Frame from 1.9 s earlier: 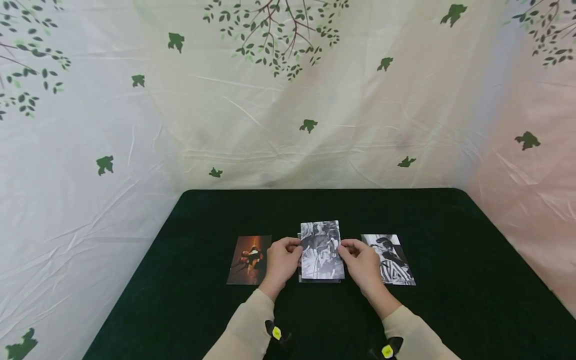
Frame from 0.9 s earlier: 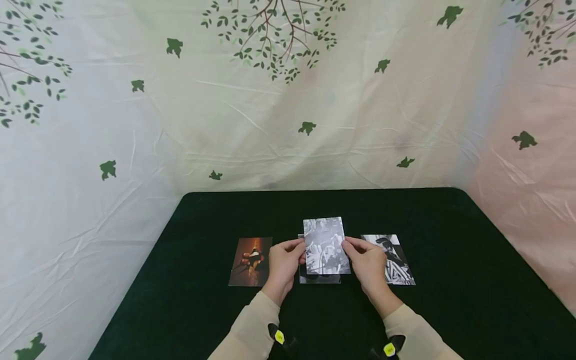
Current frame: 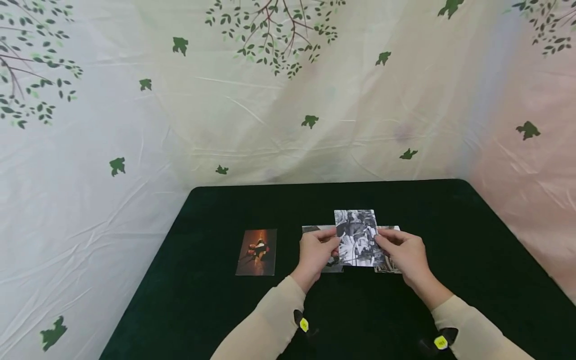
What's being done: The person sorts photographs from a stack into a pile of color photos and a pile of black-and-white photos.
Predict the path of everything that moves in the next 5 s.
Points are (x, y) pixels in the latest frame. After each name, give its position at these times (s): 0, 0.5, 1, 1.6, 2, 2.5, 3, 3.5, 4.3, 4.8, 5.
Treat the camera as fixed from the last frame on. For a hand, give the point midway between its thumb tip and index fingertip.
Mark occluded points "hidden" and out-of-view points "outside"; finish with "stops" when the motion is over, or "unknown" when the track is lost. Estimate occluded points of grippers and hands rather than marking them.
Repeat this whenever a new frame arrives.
black-and-white crowd photo: (357, 238) (382, 243) (393, 246) (390, 250) (390, 251) (388, 252) (389, 252) (391, 253) (389, 247) stops
left hand: (340, 234) (366, 241) (375, 244) (371, 246) (371, 247) (370, 246) (370, 247) (371, 245) (305, 243) (307, 247) (308, 248)
right hand: (377, 232) (402, 237) (412, 240) (405, 245) (405, 246) (404, 248) (403, 249) (409, 244) (340, 246) (335, 249) (334, 249)

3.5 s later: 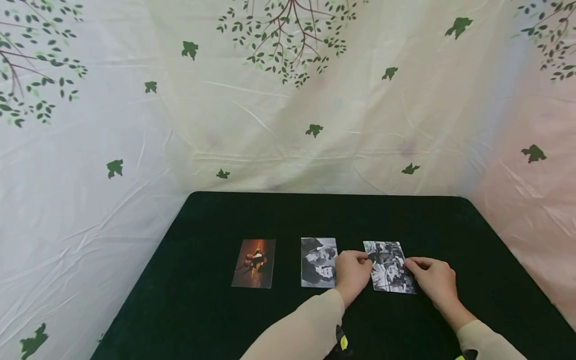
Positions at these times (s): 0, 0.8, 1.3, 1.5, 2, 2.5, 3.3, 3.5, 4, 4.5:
black-and-white photo of two people: (320, 262) (320, 262) (320, 262) (317, 250) (318, 250) (320, 250) (321, 252) (320, 253) (320, 254) (323, 250)
left hand: (369, 257) (303, 250) (304, 255) (305, 256) (305, 257) (305, 256) (305, 254) (304, 253) (304, 251) (305, 247)
right hand: (407, 259) (337, 256) (332, 259) (332, 259) (332, 258) (334, 257) (333, 256) (333, 254) (334, 250) (338, 245)

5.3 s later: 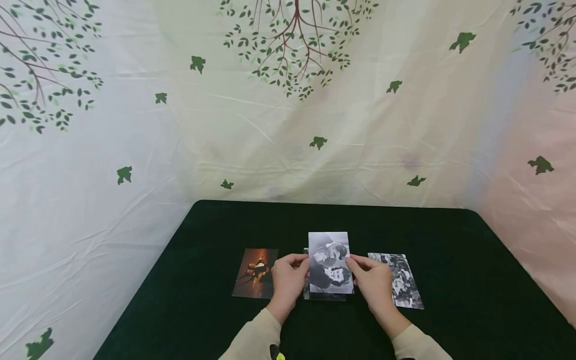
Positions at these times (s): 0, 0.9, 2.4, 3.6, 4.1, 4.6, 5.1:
black-and-white photo of two people: (330, 263) (394, 271) (395, 282) stops
left hand: (311, 257) (373, 266) (377, 276) (378, 271) (311, 253) (304, 260) (309, 268)
right hand: (348, 257) (414, 265) (412, 277) (416, 273) (371, 264) (336, 271) (336, 273)

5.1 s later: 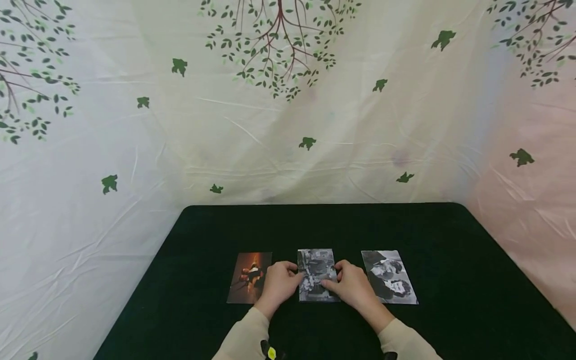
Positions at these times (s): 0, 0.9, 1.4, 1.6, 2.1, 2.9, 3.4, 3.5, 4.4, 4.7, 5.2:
black-and-white scene photo: (318, 275) (317, 275) (317, 276) (317, 275) (317, 273) (317, 274) (318, 273) (318, 273) (321, 261) (321, 259) (324, 257)
left hand: (302, 271) (303, 275) (302, 275) (303, 275) (303, 274) (303, 275) (303, 275) (303, 274) (302, 262) (303, 259) (306, 254)
right hand: (330, 274) (330, 276) (330, 275) (330, 274) (332, 272) (332, 270) (332, 268) (333, 266) (338, 255) (337, 255) (342, 253)

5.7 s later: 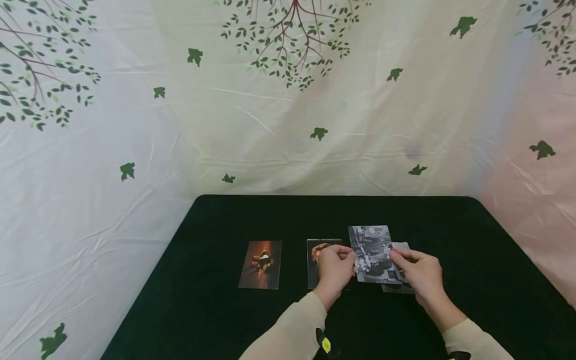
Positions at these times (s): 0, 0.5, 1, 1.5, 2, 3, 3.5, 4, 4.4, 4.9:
black-and-white scene photo: (374, 254) (399, 262) stops
left hand: (355, 253) (381, 261) (381, 263) (381, 266) (381, 267) (379, 265) (372, 249) (315, 240) (303, 253) (310, 259)
right hand: (393, 250) (417, 257) (415, 261) (414, 264) (414, 265) (413, 266) (416, 261) (384, 257) (345, 260) (342, 265)

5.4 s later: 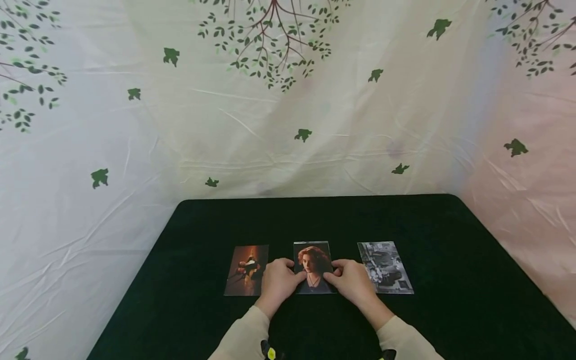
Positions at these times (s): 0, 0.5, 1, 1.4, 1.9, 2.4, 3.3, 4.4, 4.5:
color portrait photo of red-haired woman: (313, 268) (313, 267) (313, 266) (312, 267) (311, 266) (312, 265) (314, 264) (257, 265) (252, 265)
left hand: (301, 269) (301, 270) (300, 271) (299, 271) (297, 270) (297, 267) (296, 261) (240, 263) (236, 261)
right hand: (329, 269) (329, 268) (329, 267) (329, 267) (329, 267) (329, 266) (332, 259) (277, 265) (272, 263)

